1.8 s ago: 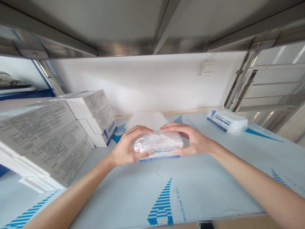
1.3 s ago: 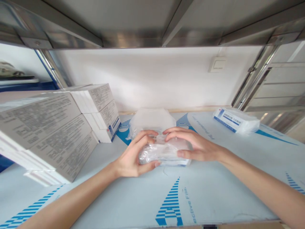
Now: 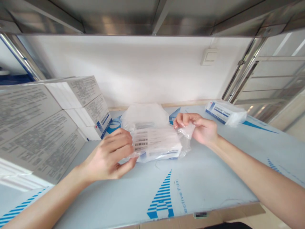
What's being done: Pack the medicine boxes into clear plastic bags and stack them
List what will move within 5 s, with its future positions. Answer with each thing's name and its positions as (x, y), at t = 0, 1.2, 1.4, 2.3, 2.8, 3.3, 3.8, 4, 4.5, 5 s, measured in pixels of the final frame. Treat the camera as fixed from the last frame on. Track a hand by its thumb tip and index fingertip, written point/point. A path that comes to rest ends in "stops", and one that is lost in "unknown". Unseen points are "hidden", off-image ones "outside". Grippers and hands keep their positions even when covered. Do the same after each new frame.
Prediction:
bundle of white and blue medicine boxes: (156, 144) (158, 143) (158, 141) (157, 142) (159, 143) (160, 124) (102, 121) (89, 154) (77, 155) (79, 156)
clear plastic bag: (160, 142) (155, 155) stops
left hand: (135, 154)/(133, 160) (149, 151)/(154, 140) (150, 150)/(149, 134) (150, 153)/(147, 132) (147, 156)/(148, 133) (144, 152)/(138, 101) (112, 165)/(75, 119) (87, 180)/(63, 147) (70, 186)/(60, 165) (35, 160)/outside
right hand: (191, 125)/(192, 127) (179, 146)/(190, 150) (180, 148)/(179, 138) (166, 153)/(157, 128) (168, 155)/(156, 129) (171, 136)/(173, 107) (87, 111)/(97, 93) (69, 145)/(81, 140) (65, 165)/(75, 141) (52, 167)/(74, 142)

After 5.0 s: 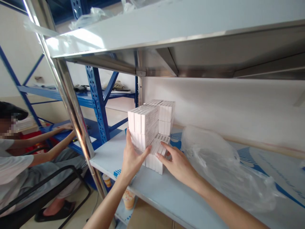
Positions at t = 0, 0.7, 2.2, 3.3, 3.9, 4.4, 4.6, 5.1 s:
clear plastic bag: (234, 181) (234, 181) (264, 186) (258, 177) (258, 164) (248, 155) (249, 156) (265, 168)
left hand: (149, 145)/(128, 127) (197, 159)/(207, 153) (218, 138)/(216, 144) (222, 146)/(216, 143) (238, 172)/(226, 144) (201, 141)/(203, 134) (203, 137)/(199, 132) (209, 137)/(221, 135)
right hand: (157, 153)/(161, 143) (232, 146)/(225, 144) (285, 156)/(287, 161) (272, 164)/(270, 159) (250, 167)/(242, 159) (275, 180)/(260, 165) (291, 185)/(269, 171) (278, 162)/(258, 146)

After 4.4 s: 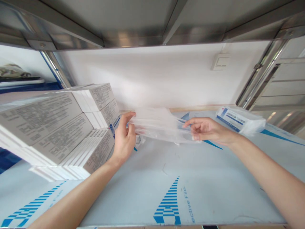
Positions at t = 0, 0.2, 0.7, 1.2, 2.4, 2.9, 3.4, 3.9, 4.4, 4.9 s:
clear plastic bag: (162, 127) (162, 128) (161, 140) (162, 148) (157, 117) (153, 121) (152, 122) (155, 123) stops
left hand: (135, 124)/(137, 115) (135, 119)/(133, 114) (132, 118)/(147, 112) (129, 115)/(143, 113) (147, 110)/(146, 106) (151, 117)/(148, 111) unknown
right hand: (191, 139)/(184, 130) (200, 139)/(190, 132) (192, 122)/(182, 112) (181, 135)/(178, 111) (166, 107)/(164, 102) (153, 120)/(156, 111) (154, 121)/(157, 115) (164, 112)/(162, 111) (193, 117)/(188, 115) (236, 120)/(250, 108)

